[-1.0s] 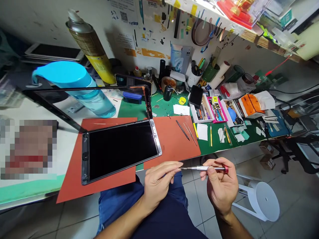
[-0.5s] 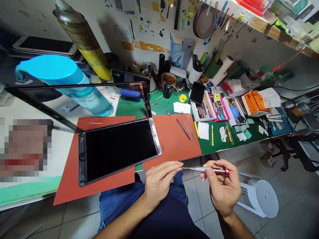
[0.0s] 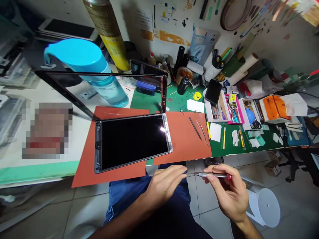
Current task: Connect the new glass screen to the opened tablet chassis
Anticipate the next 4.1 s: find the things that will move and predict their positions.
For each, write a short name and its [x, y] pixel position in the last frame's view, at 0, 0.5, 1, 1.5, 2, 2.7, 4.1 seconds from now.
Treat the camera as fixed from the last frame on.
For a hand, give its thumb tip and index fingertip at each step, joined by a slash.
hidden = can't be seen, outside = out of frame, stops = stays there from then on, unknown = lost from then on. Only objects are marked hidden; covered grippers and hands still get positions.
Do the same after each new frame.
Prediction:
silver precision screwdriver with red cap: [210, 175] [181, 158] [179, 155] [177, 153] [175, 152] [172, 154] [171, 152]
left hand: [183, 175]/[188, 170] [166, 171]/[168, 164] [169, 168]/[168, 159] stops
right hand: [209, 177]/[214, 168] [182, 161]/[180, 152] [180, 158]/[177, 150] [178, 155]/[176, 150] [173, 153]/[172, 151] [175, 159]/[165, 156] [172, 154]/[166, 152]

